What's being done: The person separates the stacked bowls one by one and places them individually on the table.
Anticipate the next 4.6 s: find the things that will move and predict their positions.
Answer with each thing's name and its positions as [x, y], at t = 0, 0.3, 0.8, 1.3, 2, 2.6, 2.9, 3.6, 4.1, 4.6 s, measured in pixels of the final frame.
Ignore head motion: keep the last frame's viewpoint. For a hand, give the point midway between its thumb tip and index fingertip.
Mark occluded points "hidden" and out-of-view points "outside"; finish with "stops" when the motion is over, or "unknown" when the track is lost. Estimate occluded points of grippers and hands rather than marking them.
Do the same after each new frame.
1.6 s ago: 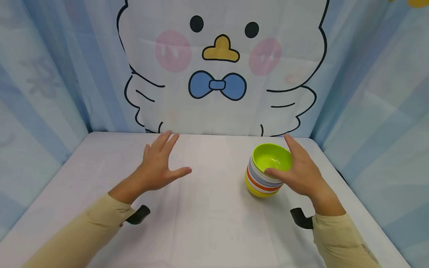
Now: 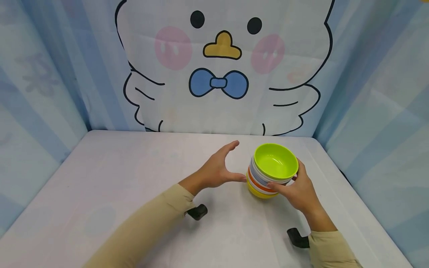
lime green bowl: [276, 162] [276, 162] [276, 162] [276, 162] [277, 161] [277, 161] [278, 161] [276, 153] [265, 142] [237, 133]
left hand: [244, 159] [252, 159] [262, 159] [269, 159] [271, 159] [273, 160] [273, 159] [271, 152] [260, 141] [234, 133]

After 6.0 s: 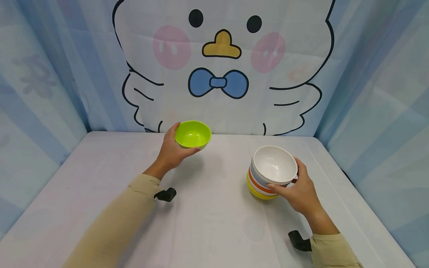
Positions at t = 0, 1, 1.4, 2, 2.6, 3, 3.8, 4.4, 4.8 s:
lime green bowl: [193, 136] [171, 140] [168, 143] [166, 145] [166, 143] stops
left hand: [191, 135] [169, 140] [165, 142] [162, 145] [161, 144] [160, 143] [161, 142] [161, 137] [168, 133]

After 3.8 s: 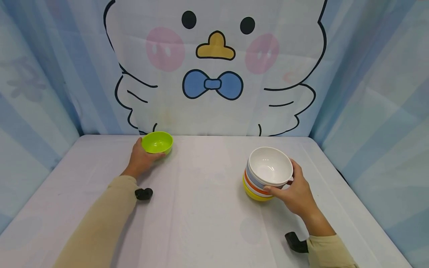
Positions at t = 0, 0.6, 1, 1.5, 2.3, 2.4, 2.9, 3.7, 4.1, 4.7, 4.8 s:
white bowl: [271, 166] [271, 166] [271, 166] [271, 166] [271, 166] [271, 166] [271, 166] [273, 165] [275, 164] [271, 153] [267, 149]
left hand: [155, 145] [156, 140] [163, 135] [179, 134] [239, 151] [244, 153] [264, 161] [268, 161] [270, 160] [265, 149] [262, 146]

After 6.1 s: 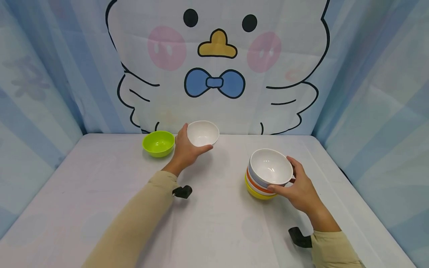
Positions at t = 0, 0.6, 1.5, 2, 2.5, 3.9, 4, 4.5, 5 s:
left hand: [201, 134] [194, 139] [197, 142] [197, 143] [196, 142] [194, 141] [195, 139] [221, 139] [256, 156]

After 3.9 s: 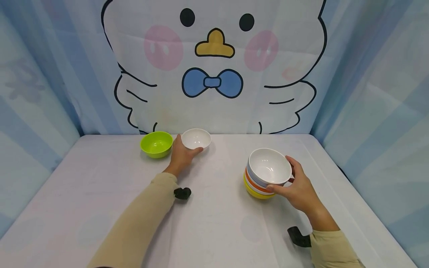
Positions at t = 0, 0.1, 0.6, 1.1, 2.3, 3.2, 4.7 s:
white bowl: [270, 167] [270, 167] [270, 167] [270, 167] [272, 166] [272, 165] [255, 149]
left hand: [193, 141] [193, 139] [219, 139] [254, 155] [269, 163] [269, 162] [251, 148]

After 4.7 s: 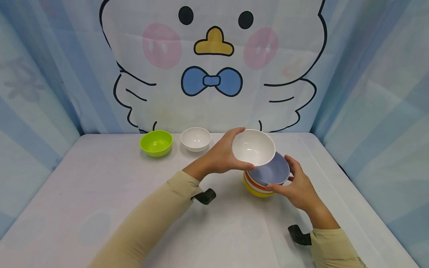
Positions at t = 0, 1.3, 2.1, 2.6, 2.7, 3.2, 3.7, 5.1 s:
white bowl: [254, 148] [174, 156] [155, 171] [153, 170] [153, 170] [152, 170] stops
left hand: [250, 147] [173, 154] [155, 168] [149, 167] [149, 167] [149, 167] [149, 167] [238, 157]

